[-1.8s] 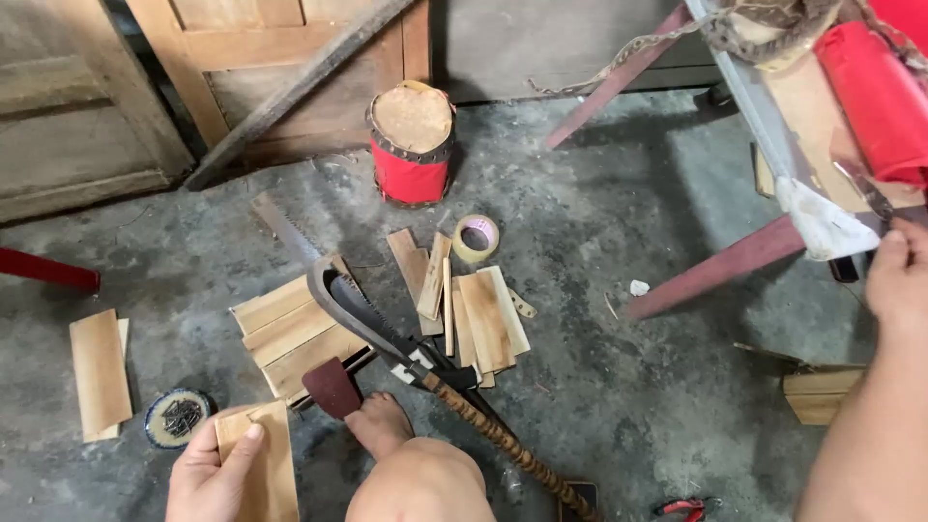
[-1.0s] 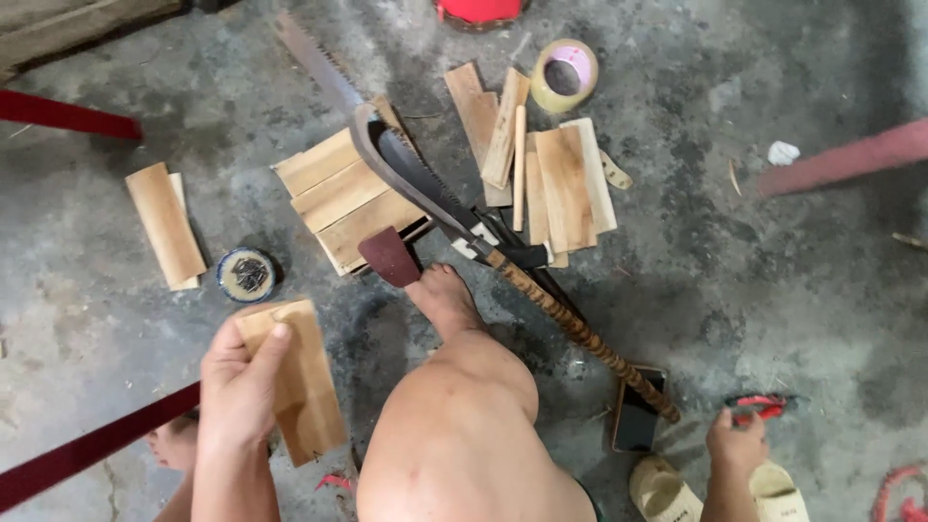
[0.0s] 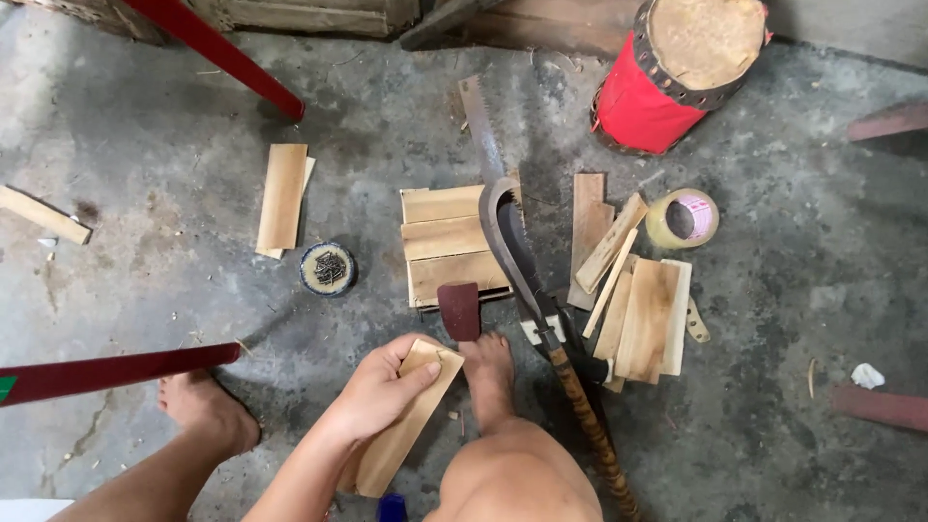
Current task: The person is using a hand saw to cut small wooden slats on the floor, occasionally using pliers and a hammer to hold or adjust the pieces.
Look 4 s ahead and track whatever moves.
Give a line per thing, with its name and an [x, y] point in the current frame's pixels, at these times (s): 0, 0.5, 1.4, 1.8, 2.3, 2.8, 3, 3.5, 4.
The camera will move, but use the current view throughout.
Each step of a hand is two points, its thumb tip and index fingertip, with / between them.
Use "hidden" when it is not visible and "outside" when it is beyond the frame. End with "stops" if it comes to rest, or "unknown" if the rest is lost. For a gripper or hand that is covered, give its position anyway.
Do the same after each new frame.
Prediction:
light wooden slat: [405, 416] [397, 401] [457, 381] [440, 379] [446, 401] [441, 383] [439, 387] [440, 311] [425, 265]
red and black pliers: [758, 476] [767, 406] [553, 341] [548, 363] [529, 345] [534, 349] [534, 361] [554, 340] [514, 341]
left hand: [431, 374]/[444, 364] [421, 352]/[431, 341] [476, 375]/[501, 358] [455, 342]/[475, 315] [471, 347]/[477, 341] [466, 384]/[484, 366] [462, 393]/[481, 380] [448, 286]/[449, 283] [485, 307]/[491, 309]
right hand: [460, 352]/[462, 350] [669, 468]/[664, 441] [530, 405]/[527, 374] [547, 397]/[566, 385] [538, 371]/[549, 351] [547, 371]/[547, 331] [544, 398]/[534, 361] [550, 374]/[557, 329] [512, 384]/[517, 333]

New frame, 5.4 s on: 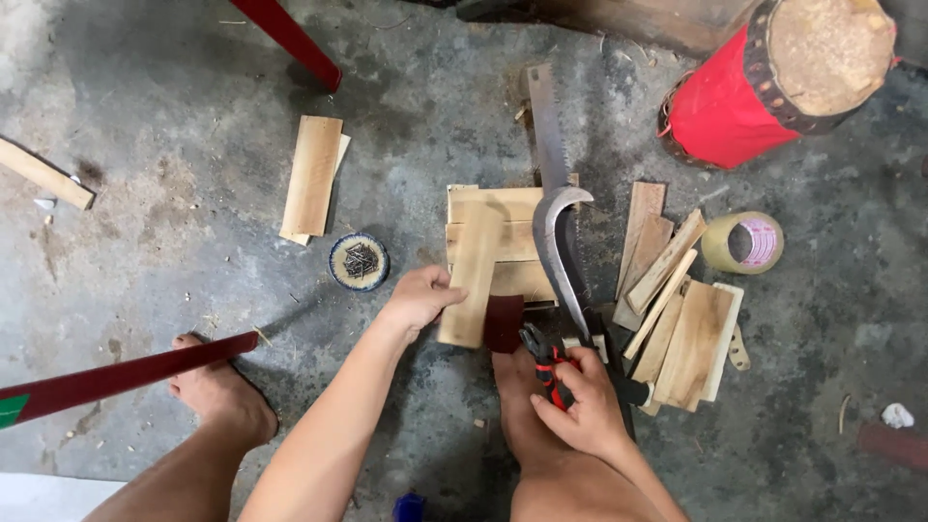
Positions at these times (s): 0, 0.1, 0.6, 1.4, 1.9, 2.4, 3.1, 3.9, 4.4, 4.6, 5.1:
light wooden slat: [473, 274] [458, 257] [444, 284] [480, 369] [505, 370] [479, 289] [489, 260] [488, 261] [483, 264] [466, 268] [461, 258]
red and black pliers: [548, 365] [549, 367] [553, 357] [613, 358] [590, 352] [598, 355] [544, 370] [559, 361] [540, 369] [524, 369] [485, 384]
left hand: [460, 300]/[449, 298] [465, 290]/[457, 290] [480, 313]/[485, 295] [466, 371]/[497, 312] [508, 374]/[530, 346] [478, 298]/[477, 283] [510, 324]/[512, 329] [476, 293]/[451, 276] [465, 302]/[451, 304] [443, 296]/[440, 294] [429, 284]/[431, 274]
right hand: [538, 402]/[547, 381] [538, 400]/[548, 375] [539, 388]/[555, 371] [611, 373]/[611, 329] [573, 372]/[593, 335] [577, 390]/[583, 339] [543, 405]/[537, 372] [544, 390]/[552, 375] [532, 392]/[540, 376] [519, 390]/[522, 370] [501, 406]/[487, 381]

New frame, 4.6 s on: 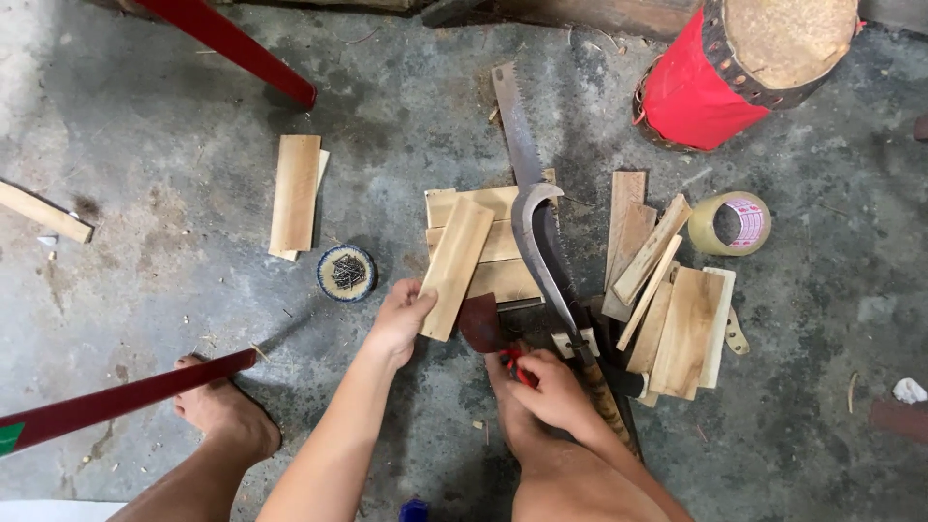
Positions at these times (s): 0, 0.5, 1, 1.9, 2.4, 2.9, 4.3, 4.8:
light wooden slat: [455, 268] [448, 258] [465, 245] [466, 225] [460, 239] [455, 230] stops
red and black pliers: [515, 362] [473, 379] stops
curved billhook with wrapped handle: [576, 339] [576, 339] [578, 340] [674, 324] stops
hand saw: [526, 168] [526, 168] [526, 168] [526, 168] [554, 231] [540, 255] [536, 213] [531, 246]
left hand: [433, 297]/[431, 295] [418, 285]/[420, 276] [430, 264]/[429, 254] [416, 249]/[405, 230] [486, 246]/[486, 206] stops
right hand: [515, 385]/[519, 365] [497, 402]/[482, 378] [582, 375]/[603, 356] [571, 376]/[607, 343] [596, 387]/[610, 357] [563, 386]/[580, 362] [561, 361]/[576, 340] [558, 383]/[577, 361]

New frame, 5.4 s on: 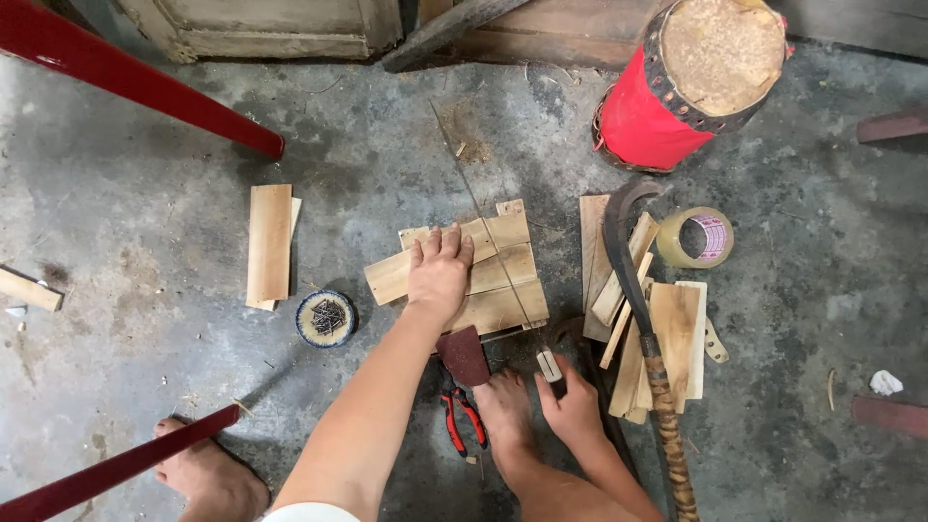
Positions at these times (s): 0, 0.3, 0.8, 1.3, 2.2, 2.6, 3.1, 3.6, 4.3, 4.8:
hand saw: [493, 244] [491, 238] [487, 206] [525, 287] [511, 287] [498, 253] [510, 271] [520, 299] stops
right hand: [541, 381]/[556, 357] [544, 373]/[560, 349] [535, 348]/[550, 328] [577, 436]/[587, 414] [555, 426]/[562, 403] [547, 400]/[560, 378] [554, 401]/[566, 377] [566, 449]/[574, 421] stops

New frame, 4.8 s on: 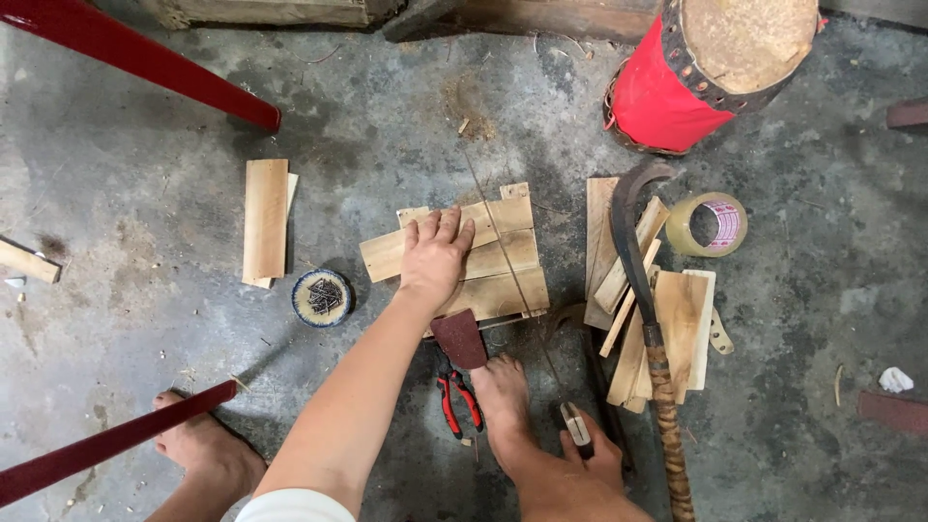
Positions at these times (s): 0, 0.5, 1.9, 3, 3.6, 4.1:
hand saw: [521, 290] [508, 265] [494, 216] [494, 220] [506, 263] [510, 273]
right hand: [563, 438]/[574, 410] [546, 410]/[558, 387] [526, 372]/[545, 355] [527, 372]/[545, 347] [532, 387]/[543, 368] [531, 397]/[546, 373]

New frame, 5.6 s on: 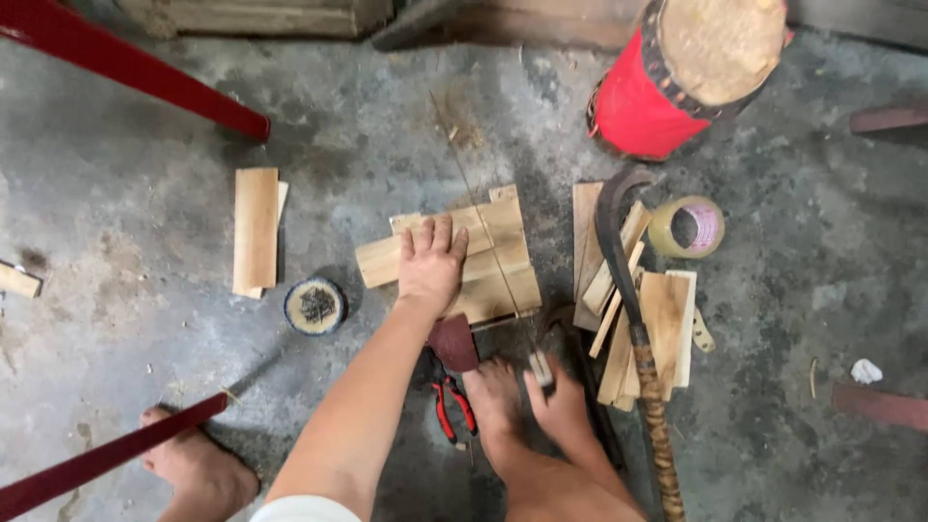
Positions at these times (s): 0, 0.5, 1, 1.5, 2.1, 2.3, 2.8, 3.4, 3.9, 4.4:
hand saw: [490, 244] [498, 260] [504, 284] [499, 271] [489, 232] [499, 273] [500, 280] [490, 252] [498, 281] [506, 266]
right hand: [530, 379]/[545, 359] [533, 395]/[548, 371] [531, 415]/[521, 389] [529, 404]/[536, 384] [527, 383]/[537, 363] [532, 403]/[544, 381] [531, 413]/[535, 395] [525, 394]/[535, 371] [527, 405]/[535, 384] [549, 401]/[548, 400]

